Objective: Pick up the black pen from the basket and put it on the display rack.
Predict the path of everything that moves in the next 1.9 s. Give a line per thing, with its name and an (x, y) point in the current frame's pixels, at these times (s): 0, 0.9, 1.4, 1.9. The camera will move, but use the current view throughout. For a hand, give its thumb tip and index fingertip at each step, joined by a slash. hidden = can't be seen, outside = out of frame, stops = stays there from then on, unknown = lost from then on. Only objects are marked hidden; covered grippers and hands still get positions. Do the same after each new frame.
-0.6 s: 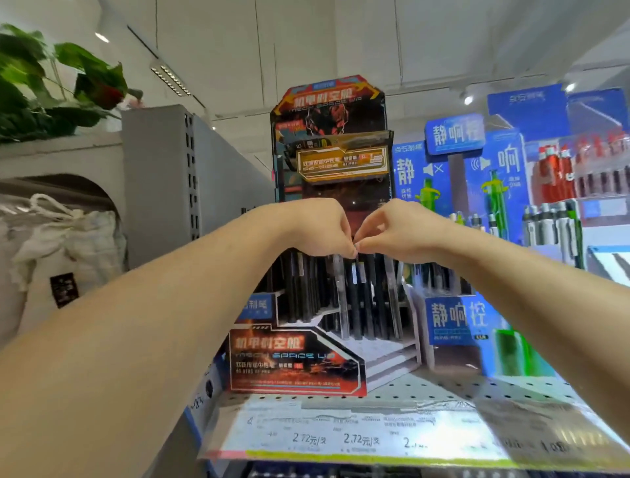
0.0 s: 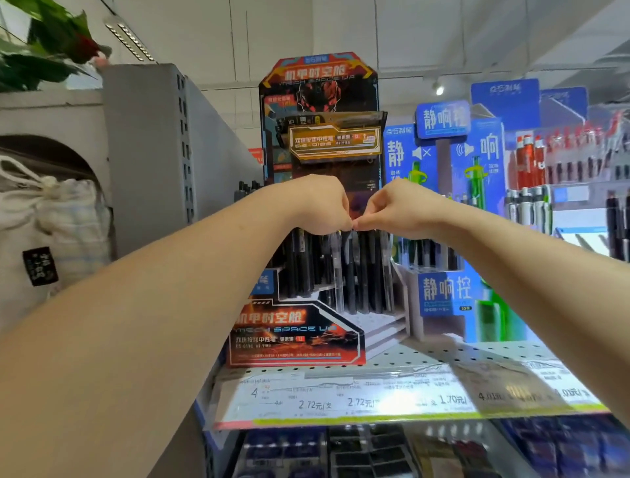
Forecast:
right hand: (348, 224)/(370, 233) (352, 226)/(355, 231) (347, 226)/(351, 225) (346, 222)/(359, 226)

